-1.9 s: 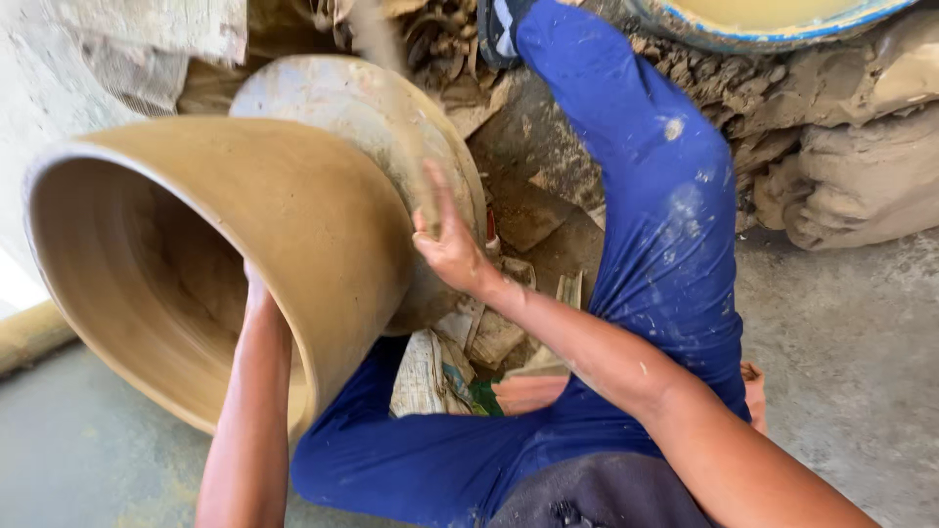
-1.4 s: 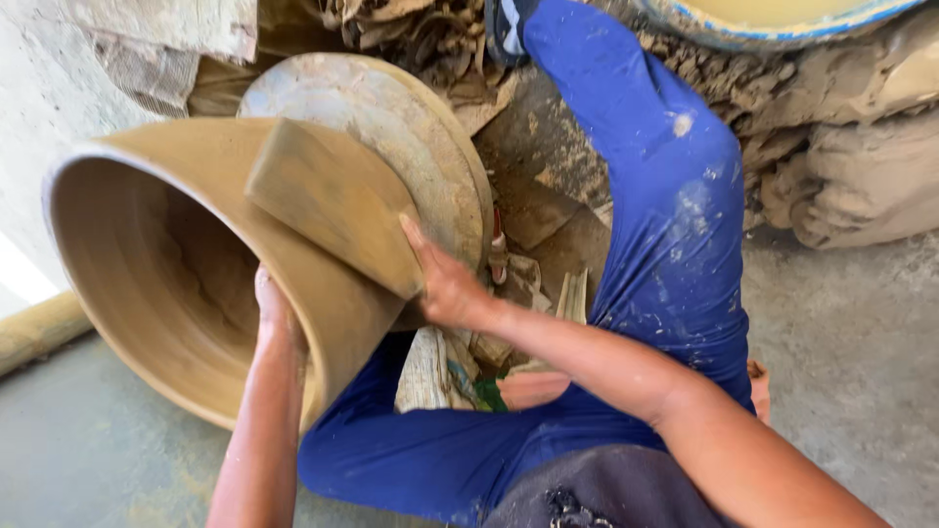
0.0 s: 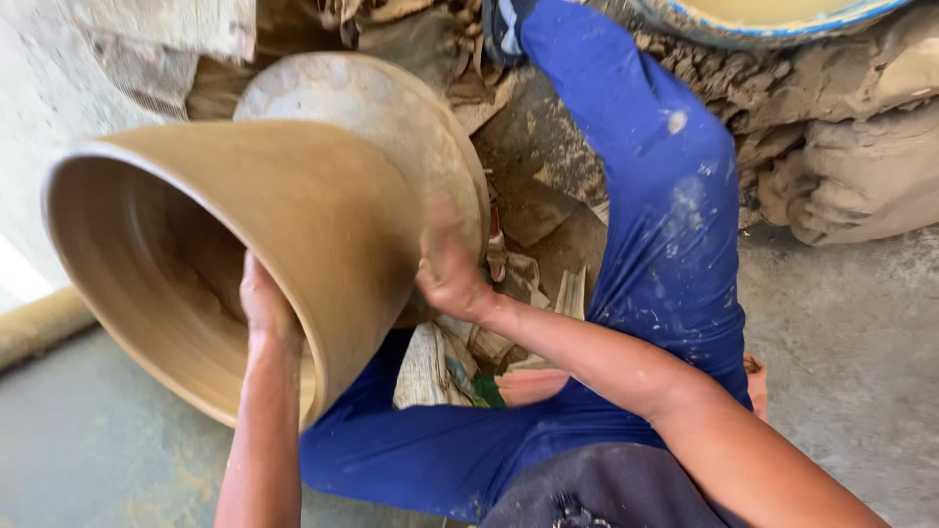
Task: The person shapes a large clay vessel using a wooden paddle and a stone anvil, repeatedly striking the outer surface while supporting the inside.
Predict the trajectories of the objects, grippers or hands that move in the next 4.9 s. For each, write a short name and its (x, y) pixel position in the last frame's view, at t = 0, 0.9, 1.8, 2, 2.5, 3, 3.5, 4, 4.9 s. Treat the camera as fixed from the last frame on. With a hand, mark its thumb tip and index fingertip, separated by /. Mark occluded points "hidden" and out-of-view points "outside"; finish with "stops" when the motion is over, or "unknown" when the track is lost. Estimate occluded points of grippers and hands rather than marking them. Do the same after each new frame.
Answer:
wooden paddle: (403, 161) (374, 166) (337, 192) (401, 139) (334, 197) (352, 167) (469, 113) (324, 209) (430, 129)
round stone anvil: hidden hidden hidden hidden hidden hidden (258, 263) (278, 269) (265, 255)
round pottery turntable: (376, 176) (387, 191) (376, 176) (381, 197) (376, 179) (379, 189) (378, 185) (381, 198) (385, 183)
left hand: (252, 243)/(285, 235) (251, 229)/(277, 212) (257, 232)/(286, 218) (245, 237)/(275, 220) (252, 223)/(282, 208) (256, 229)/(277, 213) (221, 232)/(252, 215) (234, 219)/(260, 205) (237, 216)/(265, 203)
right hand: (422, 259)/(433, 194) (429, 280)/(417, 208) (427, 274)/(429, 200) (425, 266)/(426, 193) (437, 280)/(432, 207) (424, 279)/(409, 202) (422, 254)/(426, 208) (426, 283)/(402, 212) (428, 257)/(437, 176)

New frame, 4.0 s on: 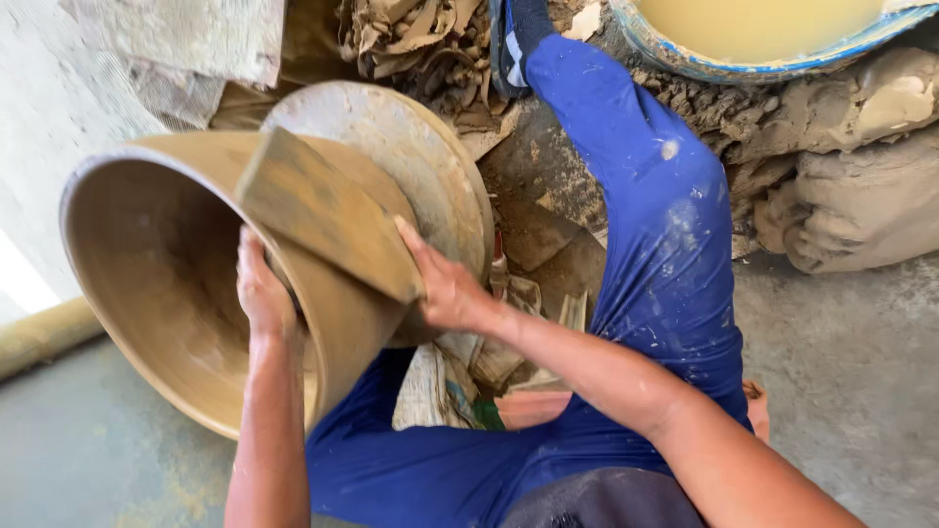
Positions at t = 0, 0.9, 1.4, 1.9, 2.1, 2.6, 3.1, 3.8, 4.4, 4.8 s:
wooden paddle: (329, 214) (432, 134) (337, 208) (385, 154) (336, 224) (403, 138) (432, 61) (560, 63) (376, 151) (387, 139)
round stone anvil: (283, 273) (271, 259) hidden hidden hidden (272, 260) (263, 265) (282, 259) (268, 243) (268, 249)
large clay vessel: (238, 279) (247, 262) (245, 263) (249, 278) (253, 274) (243, 271) (242, 249) (247, 245) (247, 253) (240, 248)
round pottery turntable: (384, 202) (389, 188) (388, 187) (385, 196) (391, 195) (383, 184) (380, 183) (379, 181) (386, 188) (380, 180)
left hand: (241, 224)/(266, 210) (244, 221)/(271, 208) (245, 217)/(262, 196) (266, 233)/(288, 217) (257, 229)/(272, 207) (248, 226)/(276, 211) (216, 240)/(245, 231) (236, 231)/(265, 220) (217, 227)/(252, 210) (224, 224)/(258, 204)
right hand: (429, 287)/(405, 217) (431, 260)/(439, 181) (436, 288)/(427, 214) (431, 275)/(428, 203) (434, 299)/(418, 222) (435, 270)/(432, 190) (477, 166)/(498, 68) (477, 181)/(471, 148) (439, 258)/(413, 188) (425, 253)/(417, 181)

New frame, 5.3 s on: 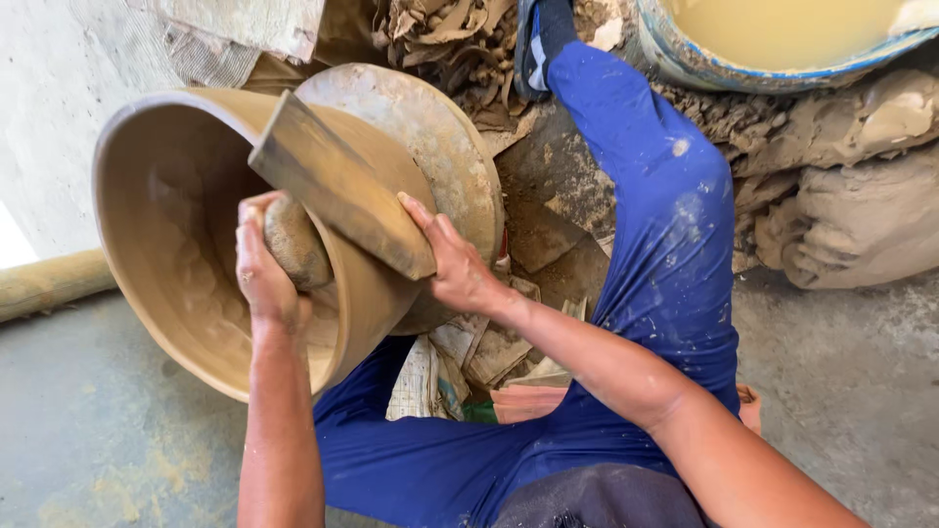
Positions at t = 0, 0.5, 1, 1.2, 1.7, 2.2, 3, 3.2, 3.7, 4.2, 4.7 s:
wooden paddle: (342, 185) (420, 141) (360, 172) (361, 179) (404, 135) (337, 185) (377, 156) (338, 185) (425, 142) (372, 187) (371, 191)
round stone anvil: (296, 242) (298, 245) (302, 230) (315, 240) (295, 234) (309, 251) (290, 231) (304, 242) (286, 241) (303, 229) (314, 243)
left hand: (241, 207)/(277, 191) (244, 210)/(278, 192) (255, 211)/(286, 199) (267, 210)/(298, 196) (255, 213)/(288, 201) (266, 212)/(294, 196) (246, 211)/(282, 197) (260, 203)/(294, 187) (250, 209)/(279, 196) (254, 208)/(285, 196) (274, 202)/(301, 192)
right hand: (444, 271)/(411, 193) (442, 251)/(448, 173) (444, 262)/(417, 190) (443, 263)/(433, 182) (441, 260)/(429, 180) (430, 268)/(423, 188) (431, 271)/(417, 193) (441, 280)/(413, 199) (436, 265)/(439, 189) (456, 278)/(427, 198) (451, 267)/(439, 191)

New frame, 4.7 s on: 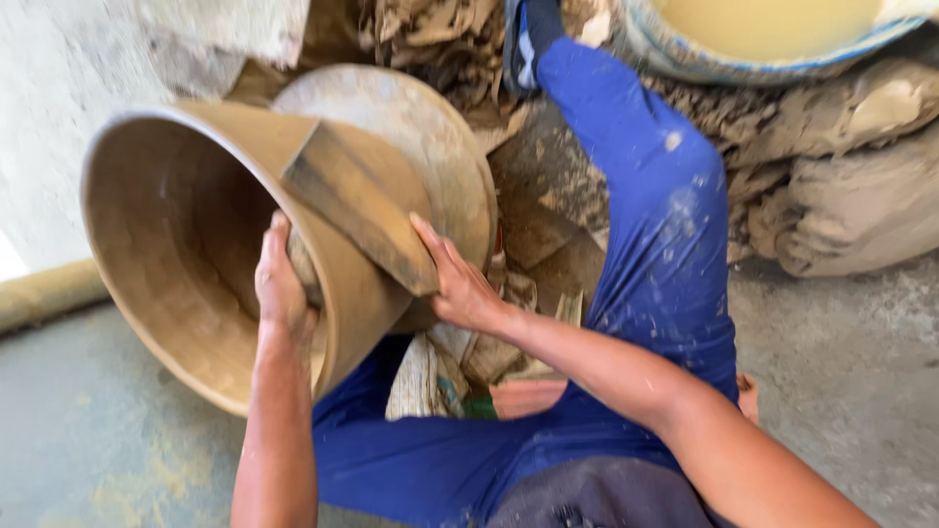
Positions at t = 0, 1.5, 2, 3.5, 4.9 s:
wooden paddle: (359, 208) (385, 188) (343, 196) (323, 195) (432, 154)
large clay vessel: (252, 251) (251, 277) (227, 266) (235, 282) (236, 278)
round pottery turntable: (390, 188) (391, 208) (381, 194) (393, 207) (390, 204)
left hand: (261, 221)/(288, 210) (290, 232)/(299, 218) (300, 234)/(317, 228) (294, 236)/(313, 226) (307, 236)/(329, 231)
right hand: (441, 281)/(427, 207) (442, 288)/(422, 209) (433, 277)/(425, 204) (429, 282)/(398, 203) (442, 267)/(455, 191)

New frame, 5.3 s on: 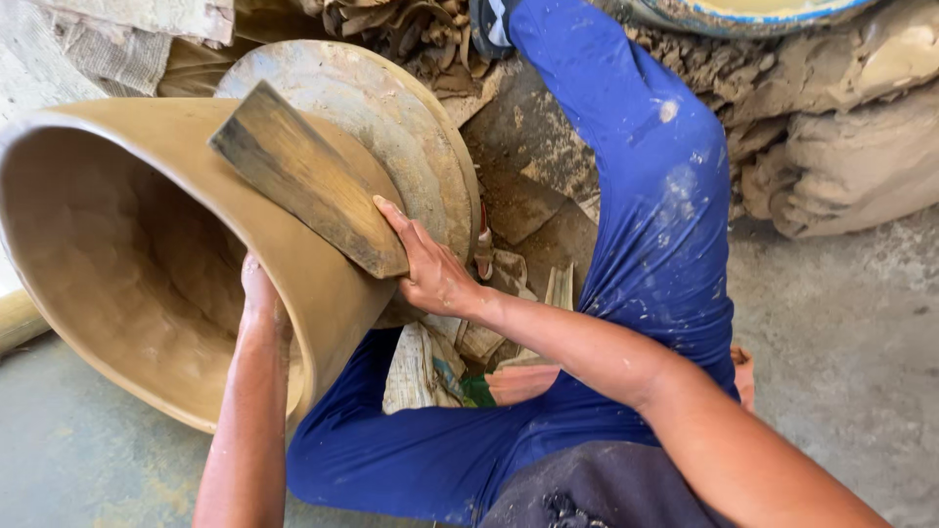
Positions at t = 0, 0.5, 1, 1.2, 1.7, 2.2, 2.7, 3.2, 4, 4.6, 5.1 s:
wooden paddle: (308, 179) (373, 122) (335, 178) (403, 127) (349, 179) (354, 162) (370, 135) (444, 95) (426, 131) (378, 202) (377, 199)
large clay vessel: (198, 255) (206, 268) (207, 269) (216, 287) (205, 266) (203, 270) (202, 278) (203, 289) (208, 304) (201, 282) (199, 285)
round pottery turntable: (362, 170) (363, 184) (363, 179) (365, 198) (360, 174) (359, 183) (356, 189) (352, 199) (357, 215) (358, 190) (360, 197)
left hand: (261, 229)/(279, 218) (256, 237)/(273, 224) (280, 216)/(299, 211) (280, 209)/(299, 204) (298, 208)/(317, 204) (296, 212)/(314, 209) (295, 211)/(314, 208) (298, 221)/(317, 219) (306, 223)/(324, 222) (317, 232)/(335, 232) (322, 228)/(340, 228)
right hand: (413, 269)/(399, 189) (417, 263)/(409, 184) (422, 266)/(409, 193) (426, 256)/(425, 180) (426, 261)/(422, 186) (423, 255)/(403, 182) (427, 251)/(411, 174) (434, 230)/(450, 159) (433, 251)/(438, 177) (439, 276)/(444, 205) (436, 267)/(437, 204)

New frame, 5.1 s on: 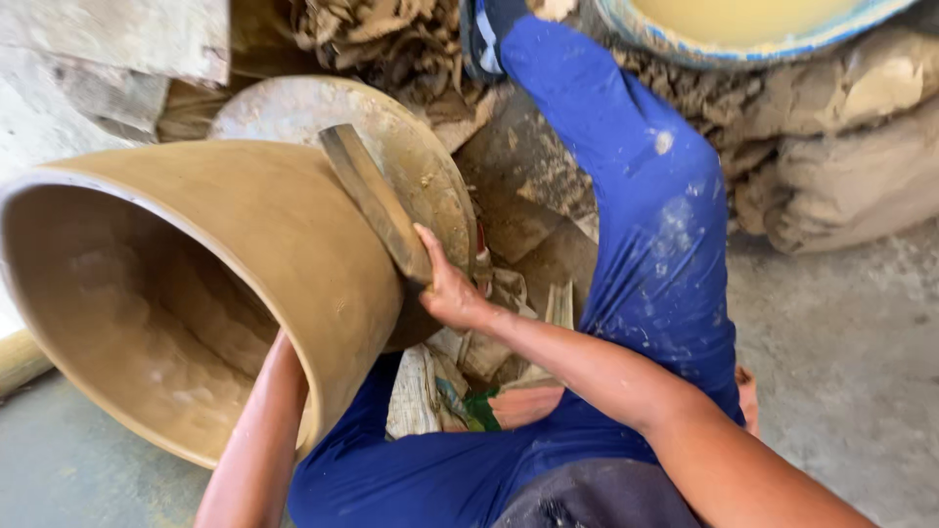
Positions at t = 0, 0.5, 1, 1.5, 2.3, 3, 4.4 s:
wooden paddle: (376, 202) (372, 188) (410, 134) (480, 98) (462, 106) (390, 158) (513, 124)
large clay vessel: (200, 293) (208, 299) (211, 293) (213, 279) stops
round pottery turntable: (358, 201) (366, 208) (368, 201) (363, 187) (364, 189) (370, 196) (353, 224)
left hand: (321, 233)/(339, 233) (314, 226)/(332, 227) (309, 223)/(328, 223) (313, 231)/(332, 231) (320, 226)/(339, 227) (324, 226)/(343, 229) (98, 311)/(127, 299)
right hand: (436, 269)/(436, 207) (427, 274)/(413, 205) (432, 244)/(430, 177) (440, 245)/(448, 177) (443, 233)/(448, 180) (441, 260)/(439, 195) (468, 235)/(493, 187)

